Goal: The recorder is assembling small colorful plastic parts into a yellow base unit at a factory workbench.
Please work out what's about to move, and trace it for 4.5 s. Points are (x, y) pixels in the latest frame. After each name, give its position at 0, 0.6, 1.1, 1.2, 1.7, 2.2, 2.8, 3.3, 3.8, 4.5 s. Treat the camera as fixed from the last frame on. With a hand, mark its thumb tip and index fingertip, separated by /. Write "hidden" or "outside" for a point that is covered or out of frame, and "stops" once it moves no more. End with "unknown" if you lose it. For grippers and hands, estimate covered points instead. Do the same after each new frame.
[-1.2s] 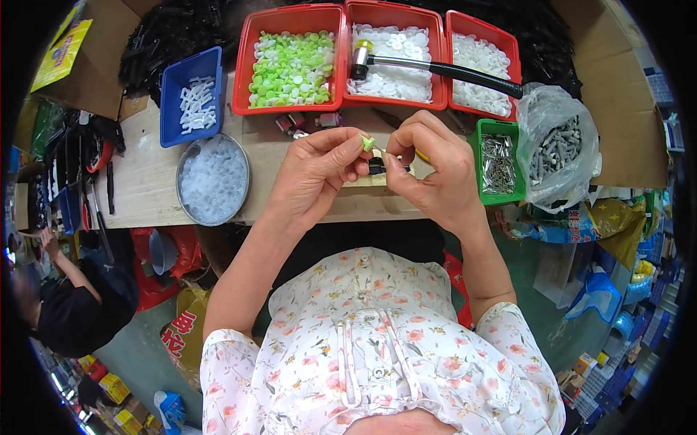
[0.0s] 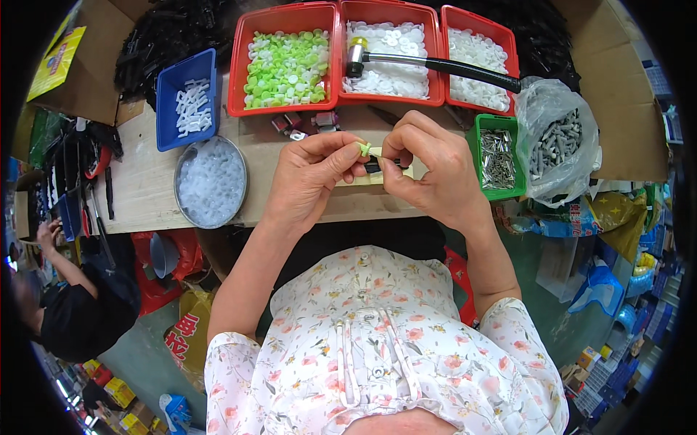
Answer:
small green plastic gear: (365, 149) (358, 152) (363, 153) (367, 160) (363, 157) (364, 176) (349, 167) stops
left hand: (349, 148)/(359, 140) (343, 149)/(353, 142) (350, 153)/(359, 144) (352, 156)/(360, 146) (347, 162)/(358, 160) (362, 187)/(358, 158) (341, 189)/(343, 168) (346, 190)/(349, 172) (346, 185)/(346, 172) (387, 88)/(394, 86)
right hand: (391, 162)/(397, 154) (386, 163)/(391, 155) (389, 164)/(395, 156) (388, 165)/(393, 157) (375, 164)/(379, 151) (377, 178)/(374, 166) (365, 168)/(360, 157) (362, 169)/(358, 157) (442, 141)/(440, 134) (490, 149)/(492, 145)

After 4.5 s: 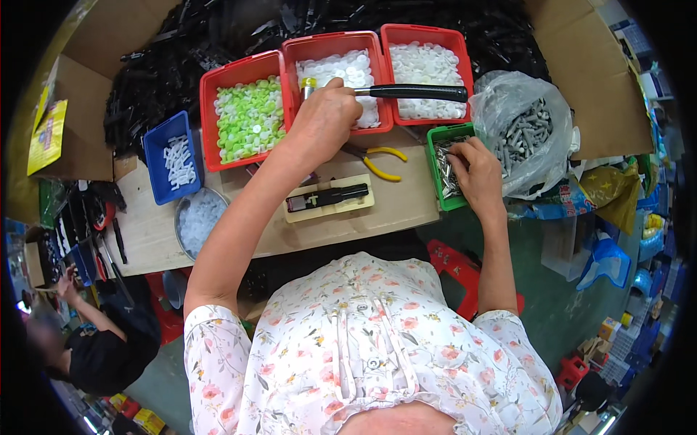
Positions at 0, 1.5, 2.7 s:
left hand: (344, 118)/(350, 114) (338, 171)/(338, 161) (331, 179)/(331, 168)
right hand: (453, 156)/(455, 151) (362, 179)/(366, 175) (346, 177)/(349, 182)

